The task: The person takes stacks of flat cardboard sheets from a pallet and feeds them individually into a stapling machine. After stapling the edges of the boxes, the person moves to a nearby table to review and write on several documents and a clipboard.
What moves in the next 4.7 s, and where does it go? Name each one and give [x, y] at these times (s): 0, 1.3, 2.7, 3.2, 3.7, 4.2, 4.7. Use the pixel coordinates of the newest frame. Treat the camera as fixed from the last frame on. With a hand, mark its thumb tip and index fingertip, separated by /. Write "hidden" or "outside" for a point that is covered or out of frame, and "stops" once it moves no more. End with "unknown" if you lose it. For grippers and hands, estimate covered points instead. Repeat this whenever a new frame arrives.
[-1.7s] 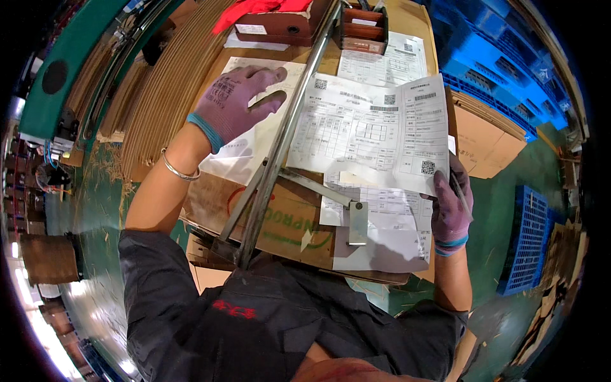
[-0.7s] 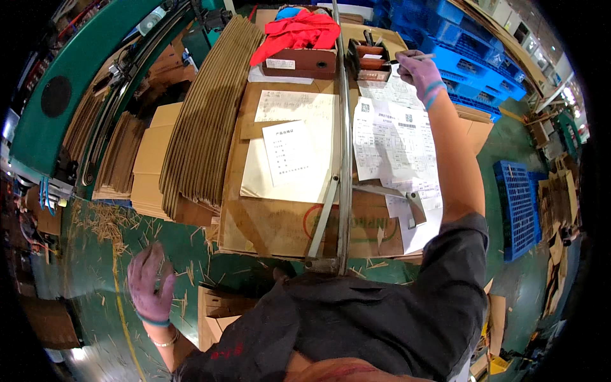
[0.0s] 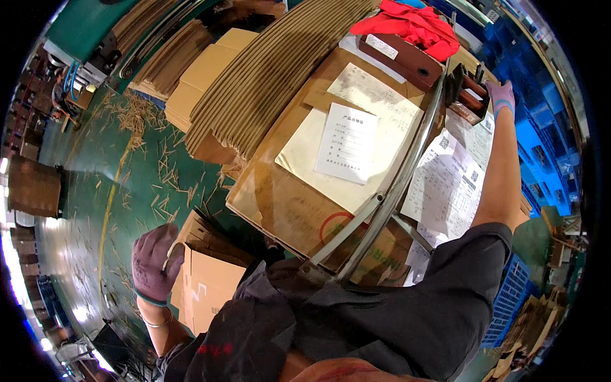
small cardboard strip: hidden [325, 71] [145, 137] hidden hidden hidden hidden
left hand: [180, 250]/[173, 229] [164, 220]/[160, 203] [113, 221]/[109, 214] [110, 182]/[108, 178] [90, 157]/[89, 154] [81, 103]/[81, 97] [79, 55]/[75, 48]
right hand: [496, 80]/[501, 81] [318, 33]/[317, 29] [132, 137]/[136, 138] [205, 150]/[209, 151] [171, 140]/[179, 137] [88, 42]/[83, 34] [92, 22]/[87, 11]

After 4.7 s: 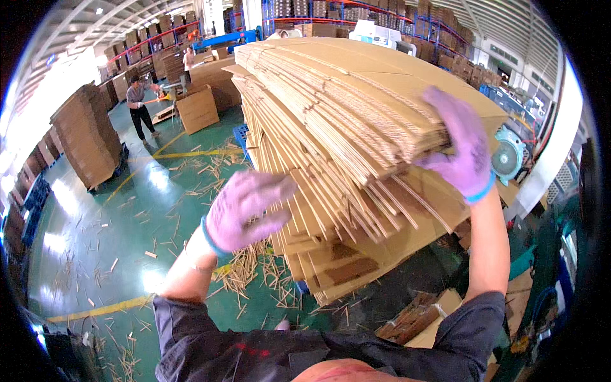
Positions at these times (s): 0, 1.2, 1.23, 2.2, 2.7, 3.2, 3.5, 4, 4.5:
bundle of flat cardboard sheets: [368, 95] [316, 108] [377, 141] [408, 301] [415, 300] outside outside hidden hidden
left hand: [282, 220]/[291, 187] [464, 272]/[523, 261] [475, 315]/[525, 307] [161, 201]/[121, 180] [182, 107]/[200, 109] [97, 195]/[115, 169] [184, 277]/[161, 239] [327, 332]/[299, 309] outside

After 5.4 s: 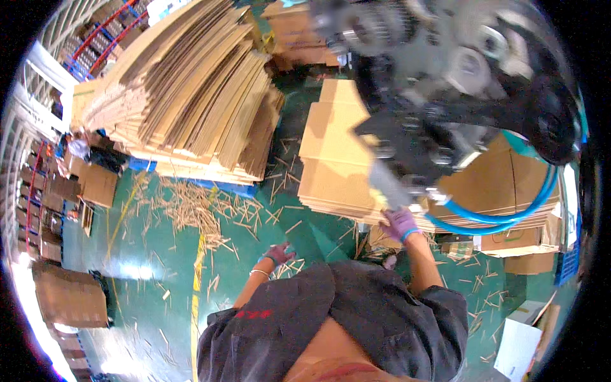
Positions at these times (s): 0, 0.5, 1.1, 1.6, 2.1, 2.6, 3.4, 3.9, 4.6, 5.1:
cardboard box blank: [339, 151] [339, 151] [355, 135] [348, 115] [341, 118] [363, 142] [461, 220] [447, 256] [400, 191] [404, 193]
left hand: [296, 254]/[289, 243] [302, 214]/[301, 204] [310, 152]/[301, 152] [326, 134]/[329, 141] [323, 124]/[332, 121] [340, 123]/[357, 115] [374, 110]/[394, 99] [382, 114]/[399, 103] [397, 151]/[413, 137] [393, 148]/[411, 144]
right hand: [384, 223]/[388, 213] [378, 255]/[377, 249] [368, 241]/[372, 243] [330, 217]/[346, 207] [325, 241]/[338, 234] [336, 242]/[349, 240] [516, 298]/[517, 280] [468, 307]/[489, 298] [418, 345]/[446, 349] [413, 359]/[440, 358]

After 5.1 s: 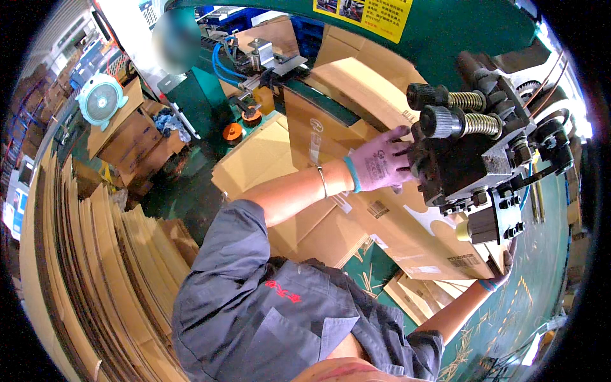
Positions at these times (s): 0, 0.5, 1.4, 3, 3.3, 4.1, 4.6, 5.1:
cardboard box blank: [387, 196] [379, 184] [365, 194] [476, 226] [477, 265] stops
cardboard box blank: [282, 177] [282, 177] [282, 177] [282, 177] [282, 177] [282, 177] [306, 200] [324, 196]
left hand: [398, 186]/[415, 172] [389, 179]/[401, 161] [354, 146]/[359, 124] [413, 227]/[414, 210] [365, 253]/[371, 234] [291, 227]/[287, 220] [265, 229]/[249, 221] [296, 200]/[300, 183]
right hand: [507, 253]/[511, 235] [503, 247]/[507, 229] [487, 247]/[490, 238] [525, 309]/[529, 307] [427, 318]/[427, 317] [337, 275]/[336, 256] [353, 287]/[358, 269] [390, 260]/[394, 246]

